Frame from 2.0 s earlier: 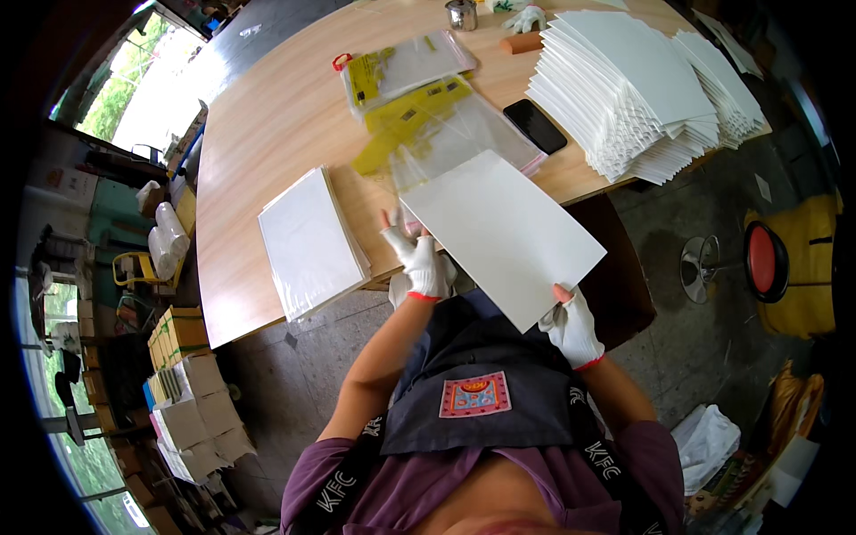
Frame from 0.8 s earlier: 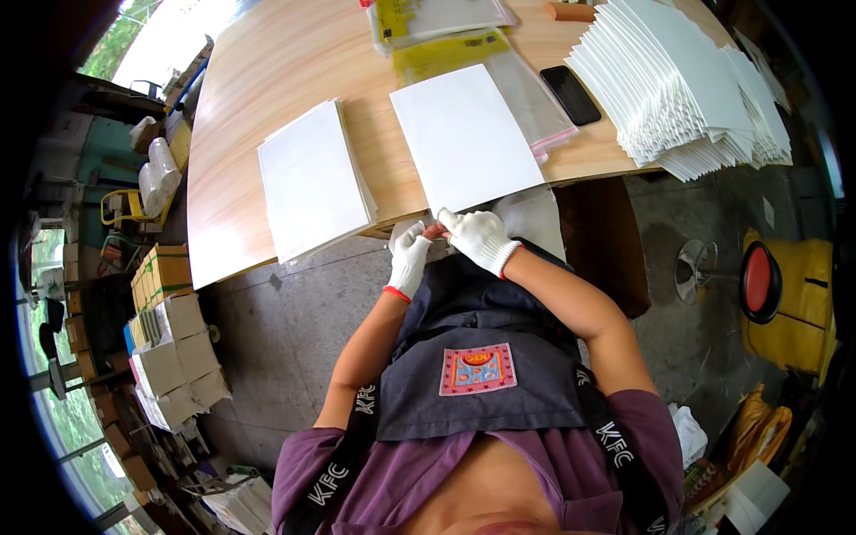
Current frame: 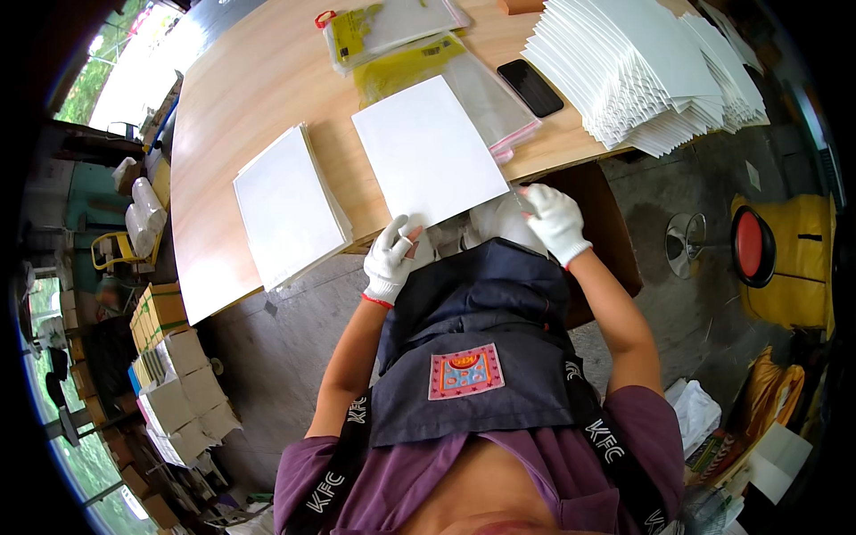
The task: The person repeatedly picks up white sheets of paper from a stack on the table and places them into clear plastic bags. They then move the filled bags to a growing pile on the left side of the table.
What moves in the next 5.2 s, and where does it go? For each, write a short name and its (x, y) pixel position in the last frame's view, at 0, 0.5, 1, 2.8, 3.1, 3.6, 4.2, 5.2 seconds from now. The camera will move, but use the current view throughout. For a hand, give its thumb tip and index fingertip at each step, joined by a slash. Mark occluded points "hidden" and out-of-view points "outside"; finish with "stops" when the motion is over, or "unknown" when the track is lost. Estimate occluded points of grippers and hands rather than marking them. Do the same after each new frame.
white paper sheet: (428, 152) (422, 172) (276, 204) (286, 205) stops
clear plastic bag with yellow header: (425, 144) (419, 165) (276, 204) (286, 205) stops
white paper sheet: (658, 37) (658, 37) (658, 37) (533, 213) (522, 176) (498, 185) (438, 142) (437, 152)
clear plastic bag with yellow header: hidden hidden (433, 109) (441, 99) (432, 99) (431, 103) (432, 131) (435, 144)
left hand: (414, 240)/(412, 236) (388, 246)/(386, 237) (253, 281)/(247, 268) (416, 154)/(421, 141) (404, 142)/(408, 135) (430, 159)/(405, 145) (461, 229)/(466, 221) (402, 246)/(405, 244)
right hand: (523, 207)/(531, 199) (505, 190)/(513, 205) (340, 227)/(351, 228) (616, 216)/(596, 203) (582, 220)/(575, 213) (556, 236)/(545, 239) (491, 213)/(476, 205) (601, 230)/(602, 227)

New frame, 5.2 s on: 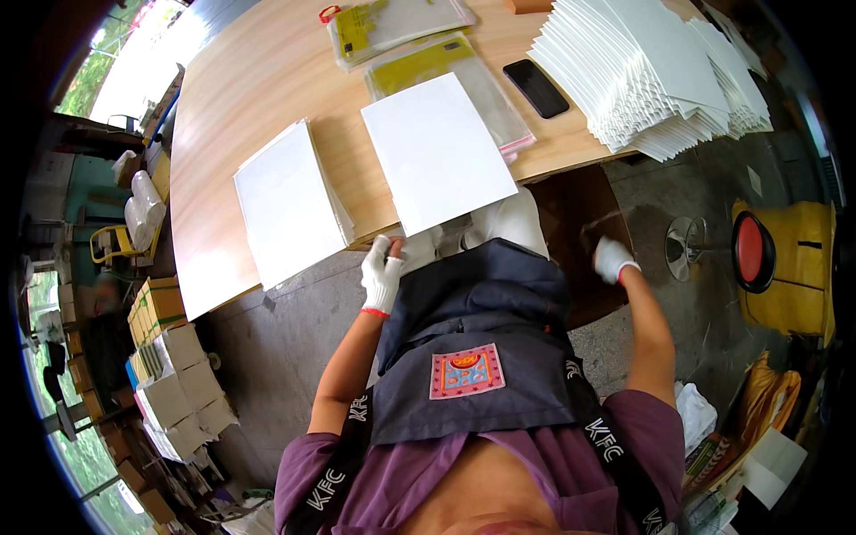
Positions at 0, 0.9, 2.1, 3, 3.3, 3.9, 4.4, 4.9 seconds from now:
white paper sheet: (437, 151) (406, 172) (283, 204) stops
clear plastic bag with yellow header: (435, 143) (406, 172) (283, 204) stops
white paper sheet: (669, 45) (669, 45) (669, 46) (668, 63) (628, 81) (522, 199) (526, 198) (499, 209)
left hand: (402, 246)/(404, 244) (368, 242)/(368, 229) (285, 259)/(275, 243) (417, 160)/(418, 147) (417, 161)/(416, 150) (409, 156)/(418, 143) (407, 176)/(421, 156) (475, 197)/(474, 180)
right hand: (601, 230)/(601, 228) (480, 209)/(484, 213) (701, 109)/(692, 106) (706, 124)/(693, 122) (695, 136)/(684, 124) (587, 235)/(580, 229) (587, 236)/(575, 231) (556, 248)/(547, 243)

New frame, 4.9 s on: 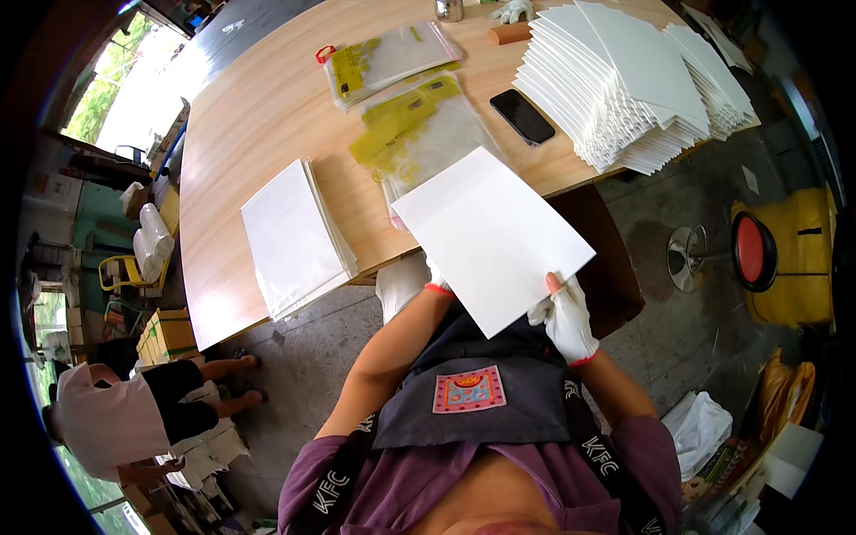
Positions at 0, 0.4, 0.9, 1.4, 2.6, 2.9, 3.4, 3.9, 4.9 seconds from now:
white paper sheet: (492, 237) (422, 182) (417, 184) (420, 192) (290, 233) (284, 238) stops
clear plastic bag with yellow header: (428, 144) (422, 169) (417, 177) (419, 184) (291, 233) (284, 237) stops
white paper sheet: hidden hidden hidden hidden (625, 52) (625, 52) (649, 59) (647, 61) (583, 125)
left hand: (473, 227)/(471, 210) (451, 262)/(452, 259) (408, 269)/(417, 272) (391, 282)/(391, 281) (264, 305)/(261, 290) (278, 307)/(265, 296) (294, 278)/(283, 262) (356, 255)/(348, 227) (404, 200)/(407, 189)
right hand: (550, 272)/(542, 267) (483, 256)/(467, 249) (424, 273)/(424, 263) (603, 270)/(609, 274) (379, 266)/(382, 269) (353, 260)/(359, 262) (690, 132)/(684, 124) (637, 100)/(645, 91) (658, 175)/(647, 164)

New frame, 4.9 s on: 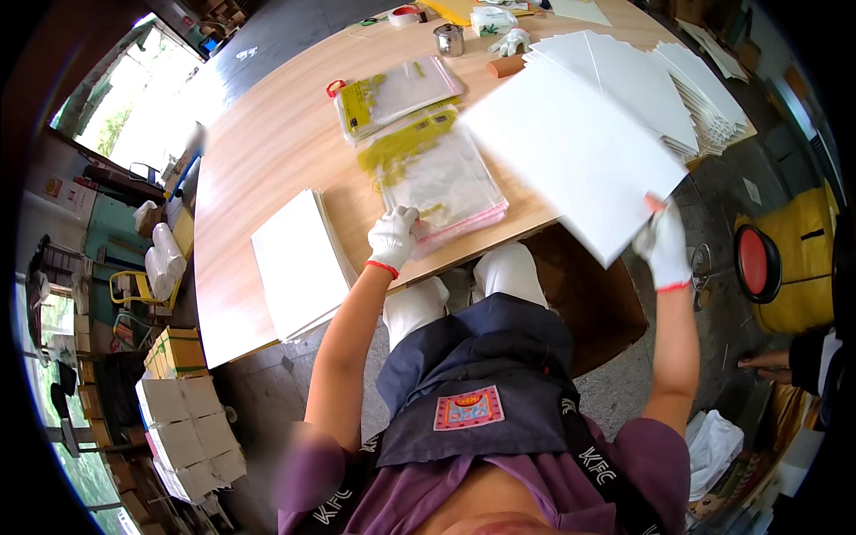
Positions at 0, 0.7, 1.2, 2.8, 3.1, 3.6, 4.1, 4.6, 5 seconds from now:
white paper sheet: (575, 154) (502, 248) (480, 263) (428, 219) (429, 215) (418, 231) (298, 263) stops
clear plastic bag with yellow header: (435, 177) (424, 167) (428, 174) (426, 211) (428, 206) (418, 224) (299, 262) stops
left hand: (412, 230)/(414, 220) (400, 228)/(410, 213) (471, 235)/(454, 215) (404, 306)/(401, 301) (423, 299)/(419, 293) (392, 297)/(392, 288) (277, 328)/(272, 320) (285, 349)/(267, 342) (339, 306)/(327, 295)
right hand: (650, 196)/(639, 187) (567, 279)/(560, 276) (552, 301)/(538, 304) (598, 314)/(607, 312) (516, 268)/(510, 247) (495, 260)/(499, 267) (352, 286)/(364, 291) (644, 155)/(638, 153) (696, 131)/(692, 129)

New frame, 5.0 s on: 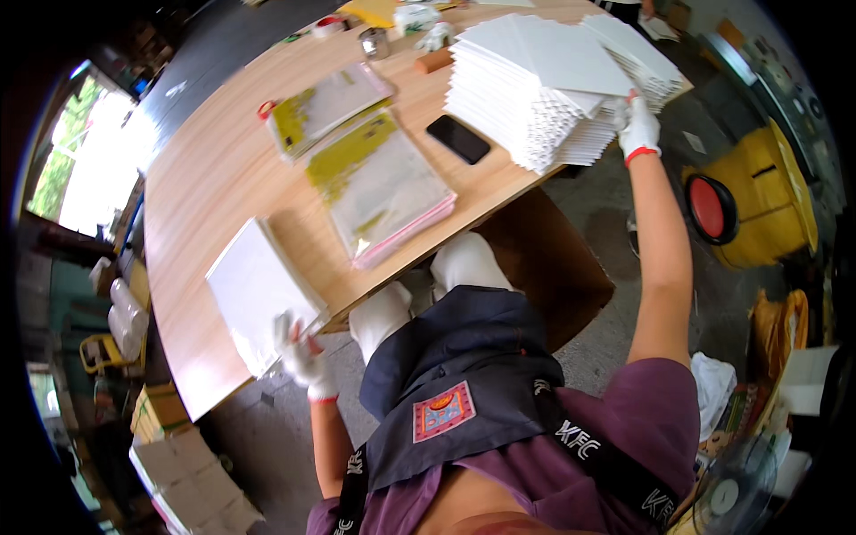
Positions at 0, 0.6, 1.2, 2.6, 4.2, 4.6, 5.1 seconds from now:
white paper sheet: (572, 56) (478, 214) (469, 273) (409, 216) (385, 226) (365, 242) (259, 294)
clear plastic bag with yellow header: (379, 186) (353, 169) (375, 175) (391, 195) (381, 218) (365, 242) (259, 294)
left hand: (305, 331)/(291, 321) (366, 236)/(358, 228) (363, 243)/(367, 230) (437, 277)/(440, 271) (378, 305)/(375, 304) (342, 313)/(338, 299) (259, 369)/(247, 357)
right hand: (631, 94)/(627, 92) (571, 196)/(551, 183) (542, 258)/(526, 253) (478, 260)/(463, 257) (455, 247)/(465, 241) (443, 255)/(436, 250) (320, 303)/(331, 302)

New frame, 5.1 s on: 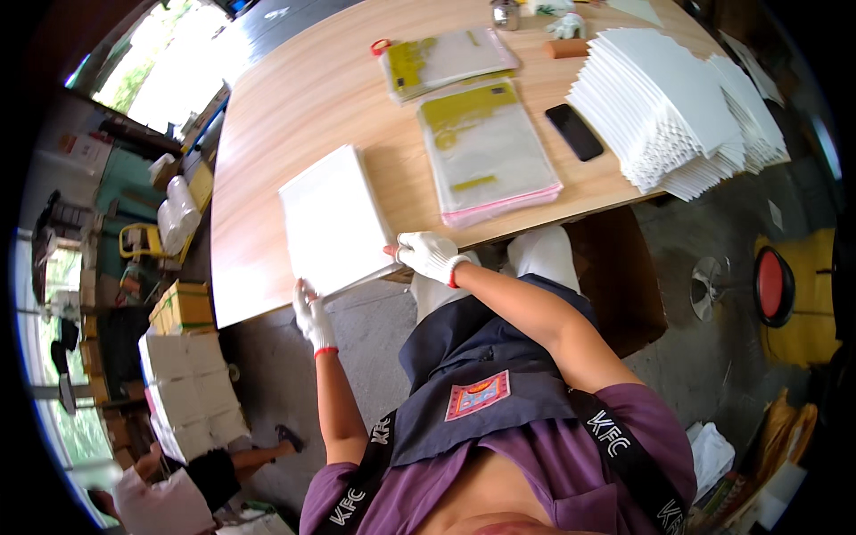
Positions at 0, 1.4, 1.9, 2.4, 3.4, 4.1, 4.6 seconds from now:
white paper sheet: (677, 86) (579, 214) (556, 244) (567, 250) (541, 220) (478, 175) (480, 176)
clear plastic bag with yellow header: (487, 150) (474, 129) (477, 142) (477, 146) (470, 132) (475, 164) (477, 165)
left hand: (308, 296)/(300, 280) (453, 193)/(458, 181) (452, 192)/(456, 184) (449, 194)/(448, 189) (466, 210)/(460, 186) (494, 260)/(504, 257) (451, 264)/(456, 263)
right hand: (397, 248)/(407, 250) (674, 242)/(661, 223) (630, 276)/(619, 259) (649, 268)/(635, 248) (604, 260)/(594, 247) (518, 259)/(505, 251) (464, 263)/(467, 255)

